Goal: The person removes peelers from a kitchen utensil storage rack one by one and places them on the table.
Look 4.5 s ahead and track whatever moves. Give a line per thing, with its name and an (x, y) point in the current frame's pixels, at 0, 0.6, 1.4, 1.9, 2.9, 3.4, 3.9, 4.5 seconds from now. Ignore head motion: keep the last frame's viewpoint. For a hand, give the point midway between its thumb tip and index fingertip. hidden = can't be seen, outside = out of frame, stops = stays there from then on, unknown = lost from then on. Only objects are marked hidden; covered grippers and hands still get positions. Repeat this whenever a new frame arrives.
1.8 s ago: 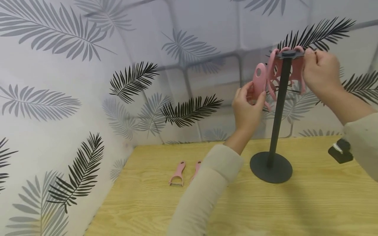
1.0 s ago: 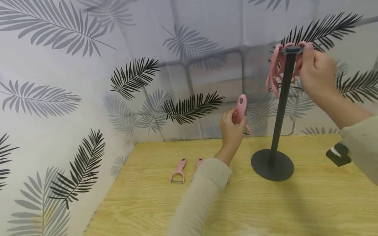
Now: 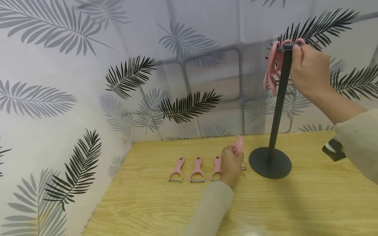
pink Y-shaped peeler: (239, 150) (240, 160) (243, 163) (239, 174) stops
pink Y-shaped peeler: (270, 67) (270, 67) (270, 67) (270, 67) (275, 69) (276, 68) (273, 68) (257, 74)
left hand: (235, 148) (238, 160) (237, 161) (236, 150) (265, 77) (270, 75) (267, 75) (252, 81)
right hand: (288, 59) (292, 59) (297, 59) stops

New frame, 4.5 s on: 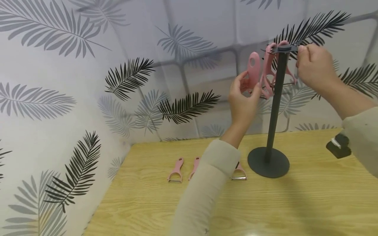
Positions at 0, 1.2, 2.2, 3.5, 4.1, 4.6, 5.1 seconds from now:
pink Y-shaped peeler: (254, 74) (213, 133) (190, 171) (168, 202) stops
black rotating hook top of utensil rack: (285, 48) (279, 48) (277, 49) stops
left hand: (249, 81) (213, 133) (191, 166) (172, 193) stops
right hand: (291, 59) (277, 60) (275, 60) (279, 61) (282, 61) stops

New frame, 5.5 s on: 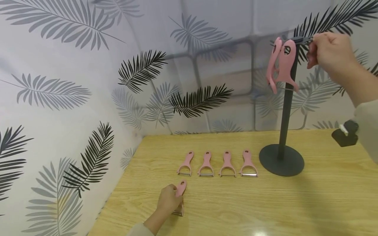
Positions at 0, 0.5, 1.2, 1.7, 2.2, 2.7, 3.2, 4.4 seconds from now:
pink Y-shaped peeler: (286, 66) (286, 66) (286, 66) (286, 66) (286, 66) (292, 64) (294, 63) (297, 64)
black rotating hook top of utensil rack: (297, 40) (298, 39) (299, 39) (302, 40) (299, 41) (301, 40) (302, 40) (306, 40)
left hand: (181, 188) (181, 187) (185, 171) (200, 159) (253, 100) (285, 73) (286, 72) (289, 74)
right hand: (303, 50) (303, 51) (305, 47) (310, 46) (307, 47) (310, 46) (310, 46) (315, 44)

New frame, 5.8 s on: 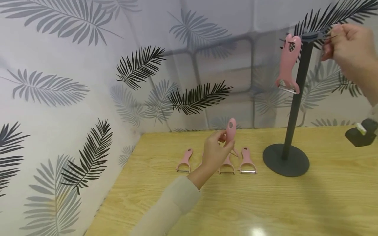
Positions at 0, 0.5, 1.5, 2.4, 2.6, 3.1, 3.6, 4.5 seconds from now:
pink Y-shaped peeler: (230, 135) (210, 160) (203, 188) (202, 194) (202, 194) (202, 194) (203, 195) hidden
left hand: (229, 135) (209, 157) (202, 183) (202, 185) (202, 184) (200, 182) (201, 181) (285, 82)

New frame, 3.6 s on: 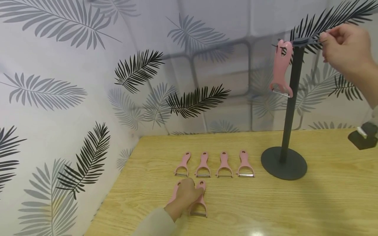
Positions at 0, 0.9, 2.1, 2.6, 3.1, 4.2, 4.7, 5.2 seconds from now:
pink Y-shaped peeler: (200, 198) hidden hidden hidden (200, 209) stops
pink Y-shaped peeler: (281, 69) (289, 69) (292, 68) (289, 67) (279, 74) (233, 147) (227, 170) (227, 186)
left hand: (199, 184) (281, 85) (285, 83) (281, 82) (272, 89) (232, 150) (224, 173) (225, 185)
right hand: (313, 43) (316, 44) (321, 47) (314, 51) (315, 51) stops

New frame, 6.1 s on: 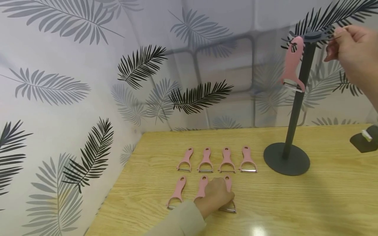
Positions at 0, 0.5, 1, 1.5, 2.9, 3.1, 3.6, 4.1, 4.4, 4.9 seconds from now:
pink Y-shaped peeler: (292, 65) (292, 65) (292, 65) (301, 63) (269, 91) (265, 111) (254, 147) (256, 176) (256, 187) (255, 192)
left hand: (225, 190) (236, 156) (271, 90) (289, 69) (262, 93) (260, 110) (251, 141) (252, 167) (253, 176) (251, 184)

